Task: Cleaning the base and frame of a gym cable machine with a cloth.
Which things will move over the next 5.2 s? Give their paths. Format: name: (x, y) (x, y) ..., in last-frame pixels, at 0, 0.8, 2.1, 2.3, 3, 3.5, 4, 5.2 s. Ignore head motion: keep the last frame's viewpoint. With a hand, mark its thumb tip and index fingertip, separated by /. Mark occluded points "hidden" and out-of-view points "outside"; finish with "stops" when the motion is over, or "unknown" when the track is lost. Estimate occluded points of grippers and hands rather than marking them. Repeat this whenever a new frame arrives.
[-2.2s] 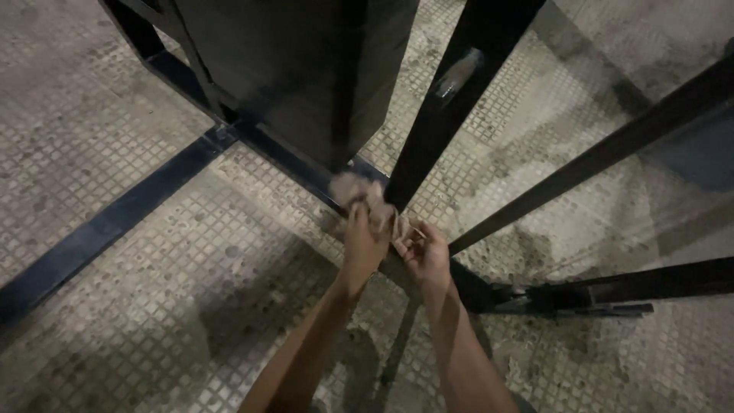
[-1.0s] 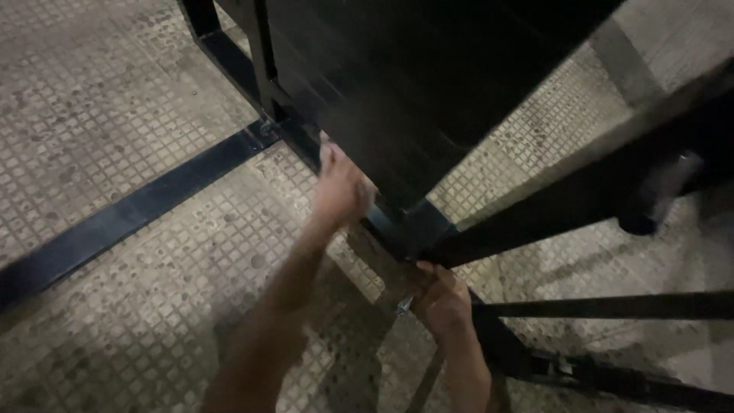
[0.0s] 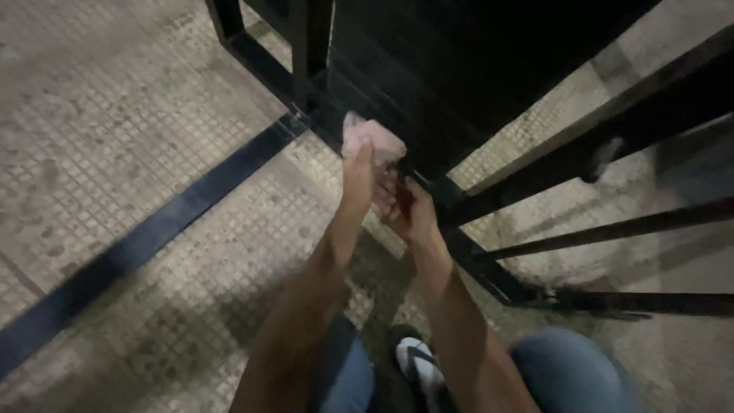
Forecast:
pink cleaning cloth: (372, 140) (379, 138) (329, 98) (349, 69) (335, 86) (337, 71) (357, 130) (325, 129)
left hand: (368, 152)/(382, 158) (389, 108)/(403, 127) (333, 80)/(352, 98) (356, 75)/(363, 77) (364, 122)/(351, 83) (364, 130)/(380, 83) (371, 161)/(379, 134) (346, 143)/(350, 118)
right hand: (405, 180)/(390, 180) (417, 153)/(399, 154) (382, 156)/(373, 142) (402, 144)/(401, 140) (402, 174)/(402, 163) (399, 176)/(396, 171) (389, 170)/(389, 165) (345, 152)/(358, 121)

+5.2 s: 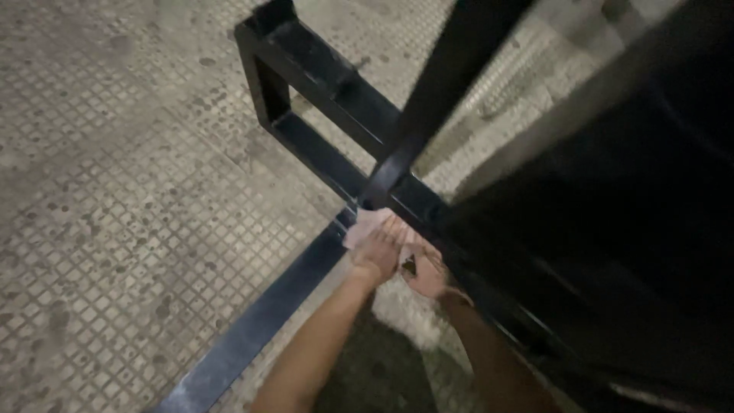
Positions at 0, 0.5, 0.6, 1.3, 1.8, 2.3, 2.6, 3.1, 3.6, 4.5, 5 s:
pink cleaning cloth: (376, 231) (348, 235) (343, 224) (340, 240) (332, 242) (276, 281) (281, 267) (306, 228) (349, 163) (361, 159) (320, 110)
left hand: (399, 248)/(406, 221) (361, 259)/(367, 231) (366, 249)/(357, 219) (357, 261)/(353, 229) (349, 275)/(351, 239) (304, 313)/(297, 275) (293, 290)/(285, 260) (310, 226)/(316, 233) (337, 150)/(355, 157) (376, 166)/(375, 182) (327, 104)/(333, 105)
right hand: (401, 268)/(416, 229) (400, 258)/(419, 225) (393, 259)/(411, 232) (408, 251)/(432, 231) (406, 254)/(430, 228) (410, 247)/(439, 217) (405, 249)/(440, 221) (344, 235)/(360, 220) (356, 227)/(353, 204) (354, 164)/(339, 152) (353, 140)/(333, 139)

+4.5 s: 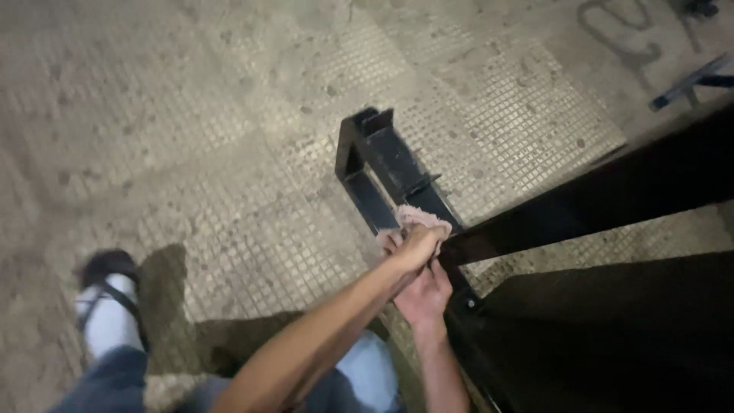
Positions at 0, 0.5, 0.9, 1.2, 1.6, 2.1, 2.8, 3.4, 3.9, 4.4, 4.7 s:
pink cleaning cloth: (420, 224) (363, 167) (393, 189) (417, 223) (430, 231) (458, 223) (464, 228) (464, 228) (465, 221) (467, 192) (469, 179)
left hand: (442, 235)/(438, 248) (372, 161)/(376, 158) (406, 185)/(379, 194) (443, 219)/(441, 238) (441, 233)/(441, 235) (473, 261)/(488, 228) (467, 257)/(486, 232) (481, 254)/(497, 226) (470, 247)/(492, 218) (479, 198)/(488, 184) (479, 173)/(488, 176)
right hand: (441, 262)/(408, 233) (415, 210)/(389, 208) (437, 233)/(405, 232) (463, 256)/(429, 254) (460, 261)/(439, 266) (466, 283)/(449, 262) (459, 270)/(448, 245) (497, 266)/(471, 230) (484, 261)/(463, 230) (474, 254)/(447, 204) (493, 259)/(458, 197)

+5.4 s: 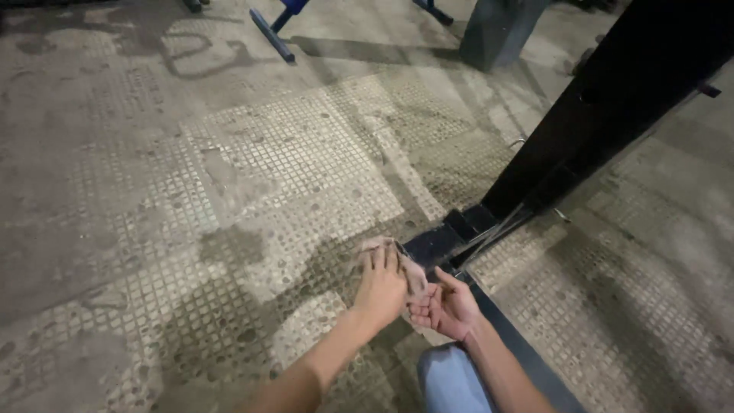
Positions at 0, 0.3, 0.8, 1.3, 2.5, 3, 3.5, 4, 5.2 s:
pink cleaning cloth: (390, 264) (391, 262) (390, 260) (392, 262) (394, 265) (377, 284) (335, 311) (327, 318) (334, 325)
left hand: (403, 291)/(399, 255) (410, 276)/(406, 253) (409, 280)/(399, 254) (403, 280)/(386, 239) (407, 285)/(382, 240) (399, 308)/(379, 268) (321, 275)/(344, 270) (313, 290)/(326, 294) (318, 291)/(342, 287)
right hand: (439, 267)/(412, 289) (441, 264)/(412, 271) (439, 261)/(410, 270) (438, 265)/(414, 283) (434, 267)/(424, 277) (428, 280)/(422, 290) (400, 276)/(374, 296) (392, 298)/(379, 310) (395, 281)/(370, 298)

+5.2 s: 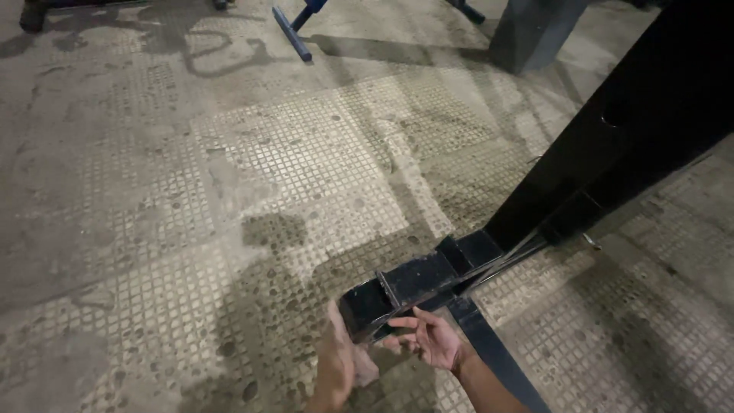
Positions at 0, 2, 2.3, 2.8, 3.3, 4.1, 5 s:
pink cleaning cloth: (352, 348) (334, 339) (338, 343) (376, 319) (390, 299) (382, 301) (381, 311)
left hand: (340, 311)/(364, 308) (320, 399)/(326, 353) (354, 326)/(366, 321) (376, 326)/(364, 287) (411, 347)/(414, 312) (413, 336)/(415, 309) (417, 365)/(410, 325)
right hand: (418, 306)/(391, 321) (415, 347)/(402, 367) (419, 343)/(407, 357) (393, 333)/(385, 340) (411, 320)/(391, 320) (401, 338)/(386, 334) (387, 359)/(383, 340)

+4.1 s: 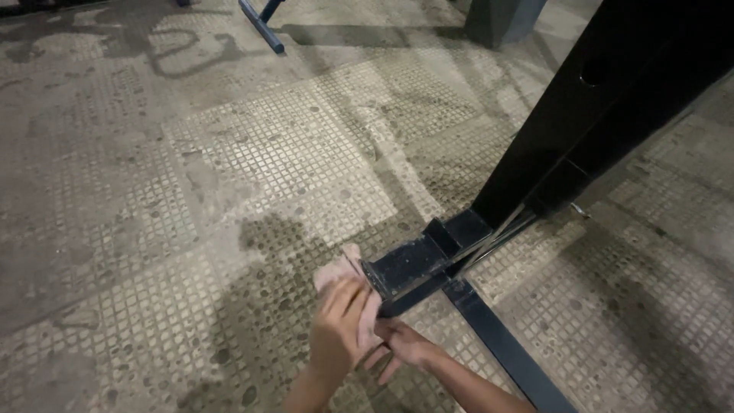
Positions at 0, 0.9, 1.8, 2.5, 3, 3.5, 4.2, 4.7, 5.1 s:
pink cleaning cloth: (350, 291) (350, 301) (372, 280) (370, 280) (399, 239) (461, 173) (487, 139) outside outside
left hand: (382, 323)/(384, 296) (389, 351)/(380, 312) (390, 308)/(384, 264) (411, 291)/(404, 247) (415, 237)/(428, 234) (497, 200)/(448, 152) (514, 182)/(490, 118) outside outside
right hand: (379, 326)/(366, 323) (367, 347)/(363, 329) (371, 348)/(358, 344) (436, 274)/(396, 282) (447, 261)/(407, 266) (482, 245)/(470, 256) (521, 188)/(481, 177) (543, 74)/(474, 36) outside

